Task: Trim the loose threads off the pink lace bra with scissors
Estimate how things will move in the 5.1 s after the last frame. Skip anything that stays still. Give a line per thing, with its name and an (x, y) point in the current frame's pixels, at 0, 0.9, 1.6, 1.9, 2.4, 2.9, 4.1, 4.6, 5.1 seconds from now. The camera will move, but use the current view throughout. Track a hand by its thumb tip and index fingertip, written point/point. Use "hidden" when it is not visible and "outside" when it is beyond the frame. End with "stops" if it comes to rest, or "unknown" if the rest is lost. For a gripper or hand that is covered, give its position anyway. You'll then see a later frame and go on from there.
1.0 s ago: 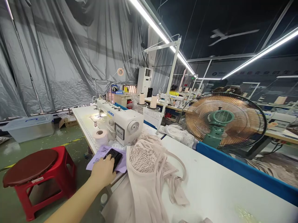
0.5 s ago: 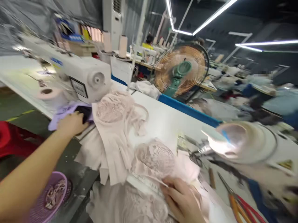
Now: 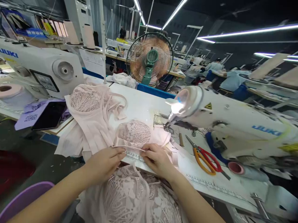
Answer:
left hand: (119, 162)/(128, 157) (127, 162)/(133, 155) (131, 163)/(139, 158) (106, 154)/(111, 149) (117, 146)/(119, 144) (117, 143)/(119, 142) (115, 145)/(117, 144) (112, 146)/(111, 148) (114, 149)/(115, 151)

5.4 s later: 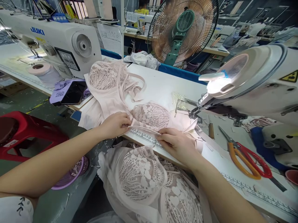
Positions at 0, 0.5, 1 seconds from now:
left hand: (129, 128)/(131, 128) (130, 126)/(132, 127) (134, 121)/(135, 125)
right hand: (161, 138)/(157, 141) (162, 139)/(156, 137) (159, 135)/(157, 135)

